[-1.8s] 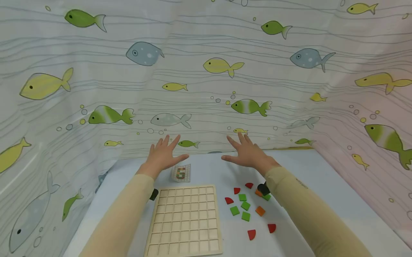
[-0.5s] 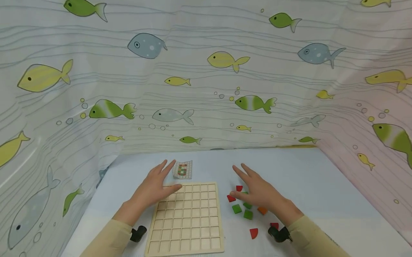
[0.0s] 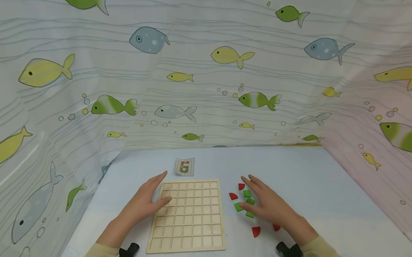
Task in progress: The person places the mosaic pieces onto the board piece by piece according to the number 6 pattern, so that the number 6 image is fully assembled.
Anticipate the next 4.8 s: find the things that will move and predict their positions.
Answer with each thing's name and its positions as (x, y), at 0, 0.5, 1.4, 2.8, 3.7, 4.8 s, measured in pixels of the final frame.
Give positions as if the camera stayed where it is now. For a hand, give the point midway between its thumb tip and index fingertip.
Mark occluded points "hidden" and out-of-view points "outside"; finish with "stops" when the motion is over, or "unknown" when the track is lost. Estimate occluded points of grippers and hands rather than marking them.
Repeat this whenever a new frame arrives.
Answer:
red quarter-circle mosaic piece: (233, 196) (233, 196) (233, 196) (226, 189) (200, 192) (198, 193)
left hand: (165, 185) (155, 199) (155, 212) stops
right hand: (238, 192) (242, 202) (233, 192) (222, 194) (196, 197) (195, 195)

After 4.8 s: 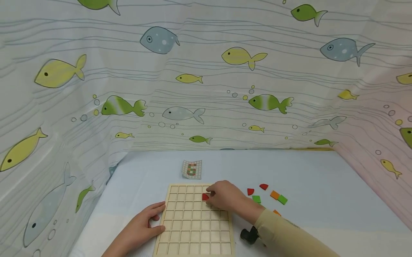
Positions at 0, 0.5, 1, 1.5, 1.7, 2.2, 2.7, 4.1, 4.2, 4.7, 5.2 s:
orange square mosaic piece: (274, 195) (274, 195) hidden hidden hidden (274, 194) (270, 189) (220, 187) (218, 189) (203, 192) (197, 194)
right hand: (203, 199) (222, 192) (249, 192) (264, 192) (268, 194) (270, 198) (268, 193) (218, 191) (214, 192) (200, 195) (194, 198)

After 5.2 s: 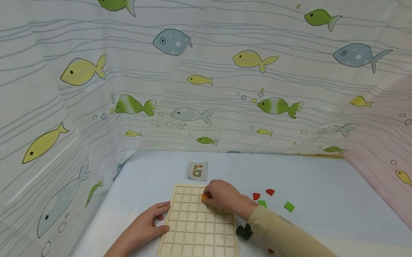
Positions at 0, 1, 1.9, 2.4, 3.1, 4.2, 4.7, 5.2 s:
red quarter-circle mosaic piece: (270, 192) (270, 192) hidden hidden (270, 191) (256, 190) (237, 191) (219, 193)
right hand: (201, 201) (199, 199) (234, 189) (252, 191) (266, 194) (253, 193) (234, 194) (215, 195)

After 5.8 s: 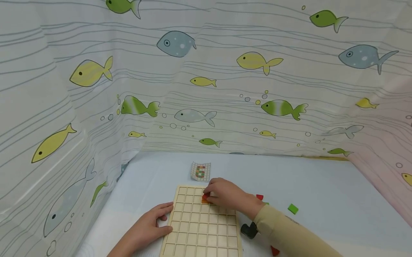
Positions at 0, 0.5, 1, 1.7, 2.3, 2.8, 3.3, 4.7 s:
red quarter-circle mosaic piece: (206, 196) (198, 197) stops
right hand: (201, 200) (193, 201) (193, 204) (198, 201) (222, 201) (246, 205) (270, 206) (290, 214)

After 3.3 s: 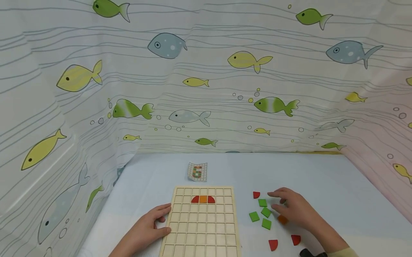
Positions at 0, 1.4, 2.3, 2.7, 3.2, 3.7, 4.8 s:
green square mosaic piece: hidden (290, 205) (270, 199) (257, 194) (238, 195) (222, 200) (197, 206)
right hand: (266, 203) (287, 210) (267, 203) (253, 198) (234, 199) (218, 203) (192, 210)

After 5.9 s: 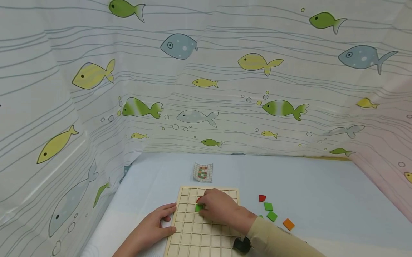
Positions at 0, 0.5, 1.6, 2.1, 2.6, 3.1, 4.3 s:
orange square mosaic piece: (288, 224) (288, 224) (288, 224) (288, 224) (288, 224) (290, 224) (280, 217)
right hand: (195, 211) (209, 209) (249, 216) (269, 220) (283, 222) (284, 228) (275, 221)

